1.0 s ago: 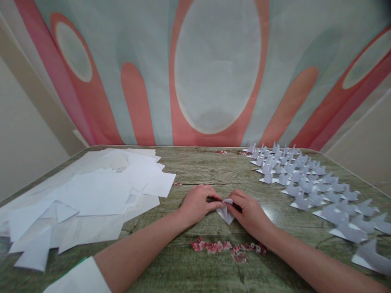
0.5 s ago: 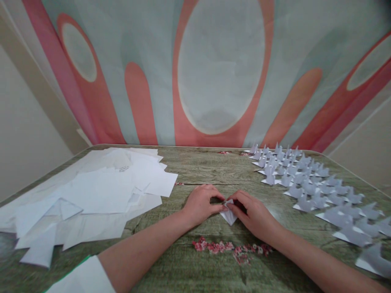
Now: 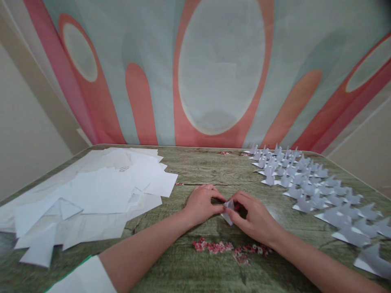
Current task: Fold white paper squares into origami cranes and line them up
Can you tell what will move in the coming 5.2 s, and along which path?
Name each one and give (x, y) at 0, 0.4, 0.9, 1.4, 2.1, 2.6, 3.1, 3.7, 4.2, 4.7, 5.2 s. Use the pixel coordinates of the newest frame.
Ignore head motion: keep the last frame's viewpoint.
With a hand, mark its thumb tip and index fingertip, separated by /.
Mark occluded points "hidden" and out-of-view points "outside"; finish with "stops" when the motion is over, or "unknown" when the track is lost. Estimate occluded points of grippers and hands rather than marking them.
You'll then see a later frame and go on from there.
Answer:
left hand: (228, 210)/(226, 202) (225, 208)/(226, 204) (226, 205)/(224, 205) (225, 205)/(225, 206) (225, 208)/(225, 209) (226, 209)/(224, 209) (226, 209)/(224, 209) (226, 209)/(222, 210) (226, 213)/(225, 210) (228, 223)/(234, 218) (221, 224)/(233, 217)
right hand: (230, 209)/(231, 211) (227, 204)/(228, 208) (228, 204)/(228, 208) (228, 205)/(227, 207) (230, 209)/(227, 209) (230, 209)/(229, 211) (230, 210)/(230, 215) (237, 198)/(232, 208) (230, 207)/(225, 207) stops

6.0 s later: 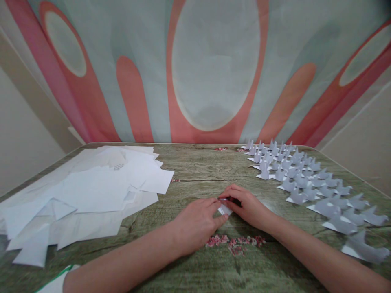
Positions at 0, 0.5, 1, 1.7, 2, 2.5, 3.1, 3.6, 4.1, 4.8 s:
folded white origami paper: (224, 208) (225, 208) (227, 209) (227, 207) (227, 207) (222, 200) (222, 200) (220, 198) (218, 198) (216, 198)
left hand: (218, 226)/(229, 217) (216, 227)/(228, 215) (223, 230)/(224, 217) (221, 221)/(226, 217) (216, 213)/(225, 210) (216, 203)/(222, 198) (218, 203)/(220, 205) (222, 206)/(221, 198) (217, 206)/(222, 196) (213, 204)/(219, 193)
right hand: (225, 202)/(220, 201) (225, 202)/(219, 201) (226, 201)/(221, 201) (229, 210)/(231, 204) (229, 214)/(231, 205) (226, 205)/(225, 200) (230, 202)/(223, 202) (228, 200)/(224, 203) (223, 208)/(219, 200) (226, 199)/(224, 191)

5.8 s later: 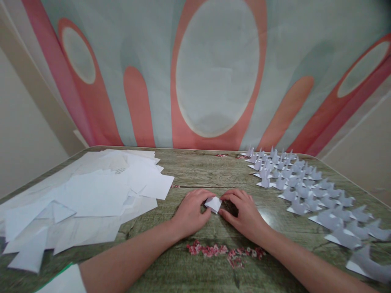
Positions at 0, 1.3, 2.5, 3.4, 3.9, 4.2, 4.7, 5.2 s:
left hand: (210, 208)/(218, 198) (214, 205)/(219, 199) (212, 205)/(212, 198) (212, 205)/(211, 192) (216, 204)/(214, 194) (216, 200)/(217, 198) (214, 199)/(216, 198) (217, 201)/(220, 199)
right hand: (222, 211)/(221, 202) (224, 203)/(221, 203) (220, 207)/(213, 206) (215, 203)/(213, 199) (217, 202)/(214, 200) (215, 201)/(213, 200) (218, 201)/(212, 200) (218, 201)/(215, 201)

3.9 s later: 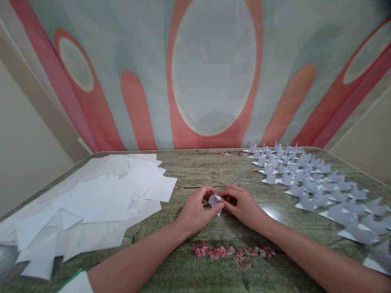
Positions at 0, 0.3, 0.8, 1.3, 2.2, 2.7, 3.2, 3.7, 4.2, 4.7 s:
left hand: (220, 205)/(218, 194) (220, 200)/(221, 198) (218, 199)/(221, 198) (222, 201)/(224, 199) (220, 200)/(226, 199) (221, 206)/(225, 200) (220, 207)/(224, 201) (220, 207)/(222, 201) (219, 211)/(219, 206) (219, 210)/(220, 210)
right hand: (221, 201)/(218, 200) (219, 201)/(218, 200) (223, 200)/(216, 200) (223, 201)/(219, 201) (222, 201)/(219, 202) (223, 201)/(220, 202) (224, 202)/(221, 202) (224, 203)/(221, 203) (223, 204)/(226, 207) (227, 207)/(224, 207)

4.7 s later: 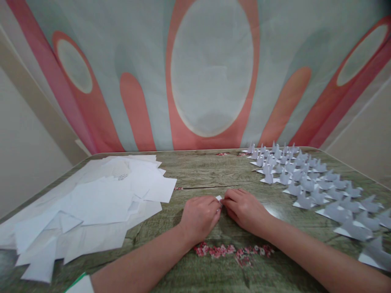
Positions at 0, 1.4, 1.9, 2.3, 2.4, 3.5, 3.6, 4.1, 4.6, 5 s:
left hand: (219, 210)/(220, 210) (221, 228)/(222, 220) (209, 213)/(220, 204) (212, 214)/(220, 205) (213, 214)/(220, 205) (211, 207)/(217, 192) (210, 207)/(217, 192) (212, 205)/(217, 195) (209, 202)/(209, 200) (209, 202)/(213, 200)
right hand: (227, 207)/(224, 207) (228, 206)/(224, 205) (231, 208)/(222, 202) (230, 210)/(223, 205) (229, 211)/(222, 206) (224, 210)/(217, 206) (224, 210)/(217, 205) (223, 202)/(216, 201) (221, 201)/(215, 201) (219, 201)/(214, 201)

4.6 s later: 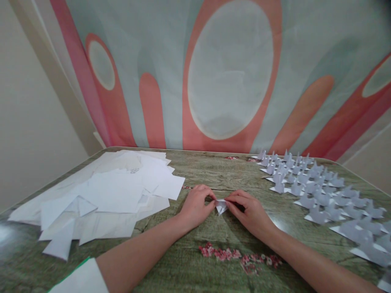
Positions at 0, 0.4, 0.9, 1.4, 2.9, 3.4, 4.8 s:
left hand: (216, 203)/(217, 201) (216, 203)/(221, 202) (217, 202)/(220, 197) (214, 196)/(222, 195) (217, 199)/(216, 199) (216, 199)/(216, 201) (215, 204)/(216, 203)
right hand: (229, 204)/(223, 203) (227, 204)/(222, 203) (221, 196)/(219, 202) (222, 197)/(220, 199) (224, 196)/(220, 195) stops

